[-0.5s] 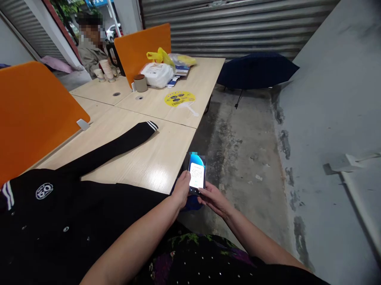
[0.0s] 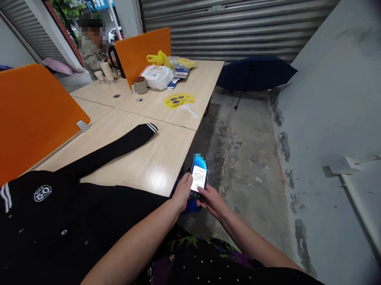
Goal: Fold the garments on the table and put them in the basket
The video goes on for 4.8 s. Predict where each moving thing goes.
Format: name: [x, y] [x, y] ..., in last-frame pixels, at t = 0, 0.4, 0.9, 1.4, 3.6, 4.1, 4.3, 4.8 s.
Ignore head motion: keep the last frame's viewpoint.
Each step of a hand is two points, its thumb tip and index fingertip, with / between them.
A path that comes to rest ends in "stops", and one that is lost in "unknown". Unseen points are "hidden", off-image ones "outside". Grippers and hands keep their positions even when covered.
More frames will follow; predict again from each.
smartphone: [199, 177] [199, 177] [198, 175] [203, 174] hidden [190, 199] stops
black varsity jacket with white striped trim: [64, 228] [64, 228] [64, 228] [64, 228] [64, 228] [64, 228] [64, 228] [97, 264]
left hand: [194, 173]/[197, 176] [195, 172]/[196, 175] [192, 170]/[196, 174] [195, 174]/[191, 172] [126, 218]/[133, 197] [131, 216]/[133, 203] [128, 223]/[129, 210] outside
right hand: [197, 187]/[195, 186] [196, 186]/[195, 187] [204, 191]/[195, 192] [204, 184]/[199, 180] unknown

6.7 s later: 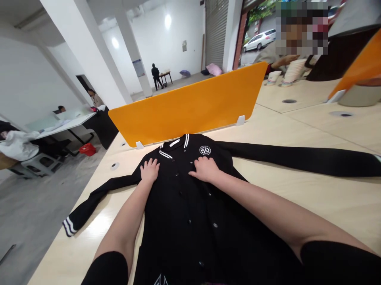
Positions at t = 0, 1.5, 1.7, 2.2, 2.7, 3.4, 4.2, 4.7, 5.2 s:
black varsity jacket with white striped trim: [196, 210] [196, 210] [196, 208] [194, 215] [197, 210] [190, 201] [191, 202] [192, 197] [191, 196]
left hand: [159, 164]/[157, 160] [149, 182]/[147, 174] [146, 178]/[148, 171] [164, 206]/[163, 205] [183, 174]/[177, 171] [168, 158]/[169, 158] [174, 152]/[176, 153] stops
right hand: [190, 170]/[196, 165] [205, 155]/[206, 146] [200, 167]/[200, 158] [204, 210]/[210, 204] [198, 169]/[194, 171] [182, 157]/[181, 154] [187, 150]/[185, 150] stops

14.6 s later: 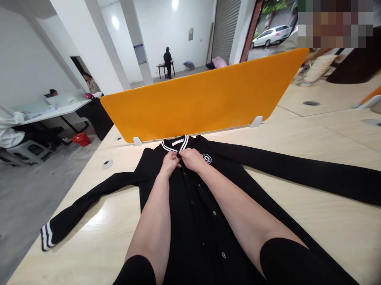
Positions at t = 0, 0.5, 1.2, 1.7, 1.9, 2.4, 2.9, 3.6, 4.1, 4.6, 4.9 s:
black varsity jacket with white striped trim: [194, 207] [194, 208] [194, 207] [194, 208] [194, 207] [198, 214] [199, 225] [201, 225] stops
left hand: [182, 159]/[179, 156] [184, 157]/[179, 156] [184, 156]/[179, 159] [182, 158]/[179, 160] [182, 158]/[178, 160] [182, 156]/[177, 159] [183, 174]/[182, 176] [185, 176]/[185, 175] [185, 176]/[185, 179] stops
right hand: [182, 157]/[181, 159] [184, 154]/[184, 157] [184, 155]/[183, 157] [184, 157]/[182, 160] [183, 158]/[181, 160] [193, 165]/[195, 162] [196, 170]/[193, 174] [192, 174]/[190, 172] [192, 174]/[189, 176] [191, 175]/[189, 176] [191, 177]/[188, 179]

